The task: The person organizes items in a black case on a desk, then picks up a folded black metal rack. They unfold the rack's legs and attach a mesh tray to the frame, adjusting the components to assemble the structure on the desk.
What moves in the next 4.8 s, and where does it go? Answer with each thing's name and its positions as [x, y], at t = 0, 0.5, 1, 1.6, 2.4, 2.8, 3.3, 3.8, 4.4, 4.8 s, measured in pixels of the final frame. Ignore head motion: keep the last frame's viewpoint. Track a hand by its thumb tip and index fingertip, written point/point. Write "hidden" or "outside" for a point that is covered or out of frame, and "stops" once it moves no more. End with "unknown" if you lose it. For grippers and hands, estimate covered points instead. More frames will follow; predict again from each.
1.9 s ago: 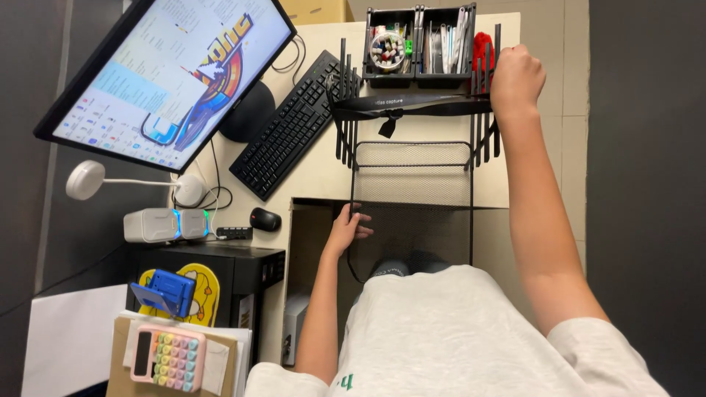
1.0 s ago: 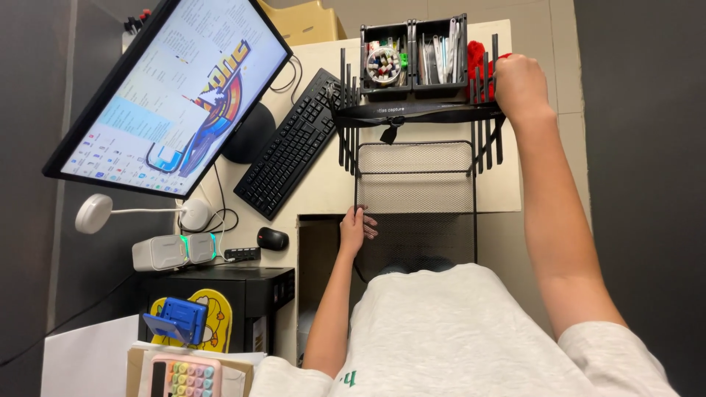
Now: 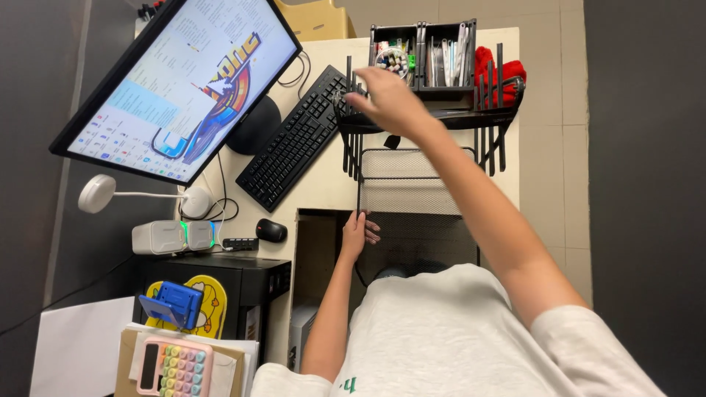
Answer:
left hand: [361, 213]/[370, 213] [362, 213]/[370, 213] [361, 210]/[369, 211] [368, 209]/[368, 209] [475, 238]/[482, 241] [475, 228]/[482, 236] [447, 195]/[456, 193] [346, 110]/[338, 82] [346, 107]/[336, 85] [344, 99]/[337, 103]
right hand: [345, 98]/[353, 70] [330, 117]/[334, 97] [331, 117]/[335, 97] [489, 71]/[507, 62] [499, 94]/[511, 65] [509, 88]/[509, 73] [508, 98]/[504, 79] [511, 99]/[505, 79] [505, 90]/[504, 73] [505, 86]/[521, 71]

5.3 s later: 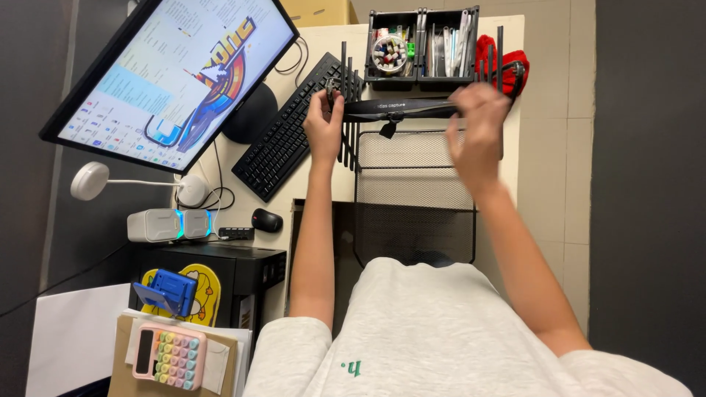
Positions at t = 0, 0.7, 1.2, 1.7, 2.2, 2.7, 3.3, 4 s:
left hand: [340, 98]/[333, 97] [360, 174]/[347, 158] [357, 163]/[351, 152] [357, 162]/[351, 151] [398, 195]/[402, 188] [536, 87]/[543, 53] [519, 95]/[536, 66] [527, 99]/[547, 59]
right hand: [452, 119]/[455, 98] [348, 226]/[364, 225] [352, 221]/[363, 222] [351, 216]/[363, 218] [455, 196]/[457, 192] [472, 206]/[462, 206] [474, 195]/[466, 201] [472, 196]/[469, 202]

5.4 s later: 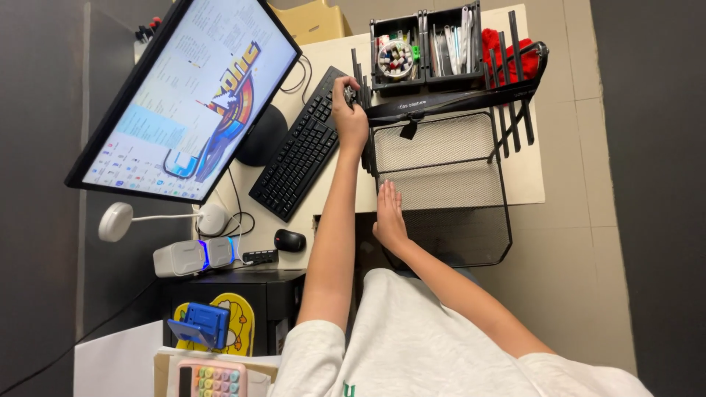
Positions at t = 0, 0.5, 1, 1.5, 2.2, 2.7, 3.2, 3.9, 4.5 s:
black metal rack frame: [443, 108] [445, 105] [447, 109] [453, 107] [456, 120] [453, 120] [451, 122] [442, 125] [439, 123]
left hand: [355, 106]/[355, 87] [356, 107]/[359, 86] [357, 113]/[359, 94] [457, 82]/[456, 61] [564, 85]/[565, 34] [555, 85]/[552, 69] [575, 85]/[561, 52] [382, 219]/[369, 212] [380, 218]/[381, 216]
right hand: [386, 221]/[385, 184] [385, 214]/[384, 178] [386, 220]/[389, 182] [500, 194]/[518, 179] [508, 211]/[498, 220] [507, 199]/[499, 208] [503, 205]/[514, 213] [325, 104]/[327, 80] [340, 111]/[339, 104]

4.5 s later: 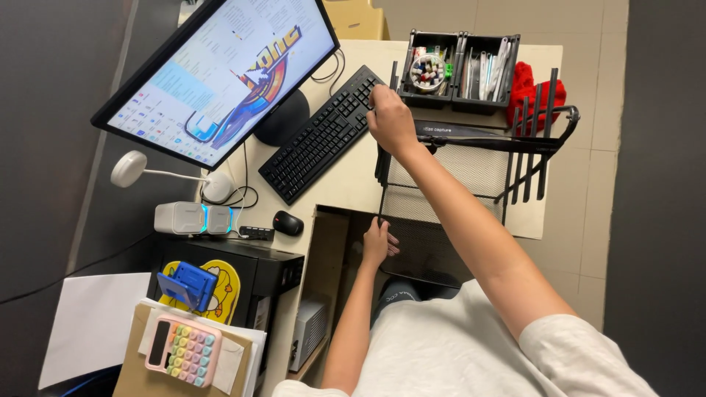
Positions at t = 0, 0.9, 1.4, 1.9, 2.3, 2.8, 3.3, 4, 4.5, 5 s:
black metal rack frame: [466, 141] [473, 139] [473, 139] [477, 139] [480, 141] [480, 142] [473, 141] [472, 140] [473, 140] [467, 151]
left hand: [385, 221]/[386, 219] [386, 213]/[388, 213] [390, 209]/[384, 204] [489, 230]/[482, 209] [507, 241]/[488, 242] [506, 236]/[490, 237] [504, 242]/[490, 223] [496, 260]/[504, 223] [506, 260]/[504, 219] [468, 218]/[482, 203]
right hand: [374, 110]/[375, 103] [380, 109]/[381, 105] [374, 110]/[379, 93] [574, 96]/[576, 86] [572, 103]/[573, 98] [580, 112]/[575, 104] [572, 105]/[570, 102] [570, 122]/[561, 112] [575, 120]/[567, 110] [571, 118]/[559, 109]

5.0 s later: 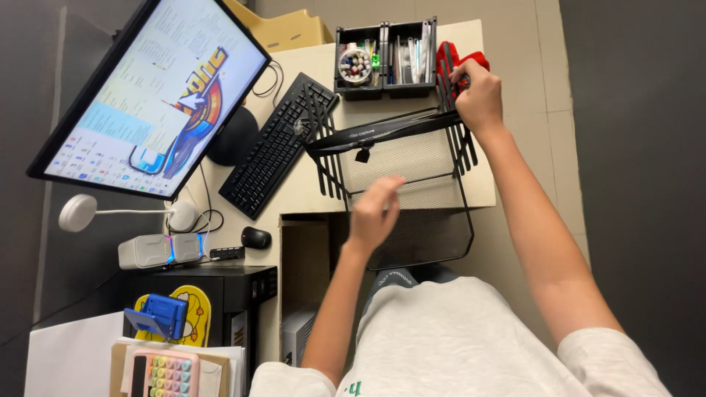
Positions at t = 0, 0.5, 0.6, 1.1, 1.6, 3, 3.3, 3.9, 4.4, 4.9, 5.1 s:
left hand: [394, 195]/[401, 178] [318, 126]/[310, 109] [310, 116]/[299, 102] [310, 125]/[308, 121] [312, 126]/[311, 122] [484, 85]/[475, 69] [484, 85]/[475, 69] [486, 82]/[474, 66] [438, 97]/[419, 57] [314, 126]/[297, 102] [306, 124]/[302, 111]
right hand: [471, 84]/[458, 77] [395, 181]/[387, 174] [360, 211]/[360, 200] [357, 237]/[348, 204] [354, 231]/[351, 195] [462, 190]/[457, 197] [462, 186]/[455, 193] [458, 180]/[455, 190] [458, 210]/[470, 193] [344, 243]/[344, 211] [355, 244]/[345, 211]

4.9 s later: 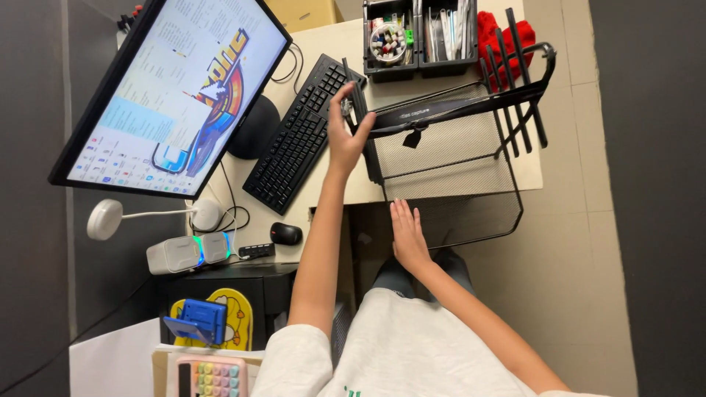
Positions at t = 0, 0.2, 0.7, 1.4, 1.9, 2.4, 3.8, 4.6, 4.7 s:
black metal rack frame: [447, 114] [445, 114] [448, 113] [448, 111] [449, 107] [449, 112] [456, 127] stops
black mesh tray: [449, 176] [446, 177] [445, 175] [443, 172] [445, 168] [440, 178] [437, 180] [470, 170] [470, 170]
left hand: [371, 114]/[352, 87] [357, 112]/[353, 97] [356, 117]/[356, 95] [358, 117]/[359, 95] [364, 109]/[355, 84] [480, 88]/[479, 54] [575, 82]/[577, 63] [446, 169]/[449, 167] [447, 179]/[450, 177]
right hand: [392, 238]/[393, 204] [401, 238]/[392, 203] [400, 231]/[391, 197] [399, 225]/[390, 191] [408, 210]/[412, 188] [505, 190]/[498, 192] [502, 202]/[493, 204] [547, 180]/[541, 184] [553, 174]/[545, 177]

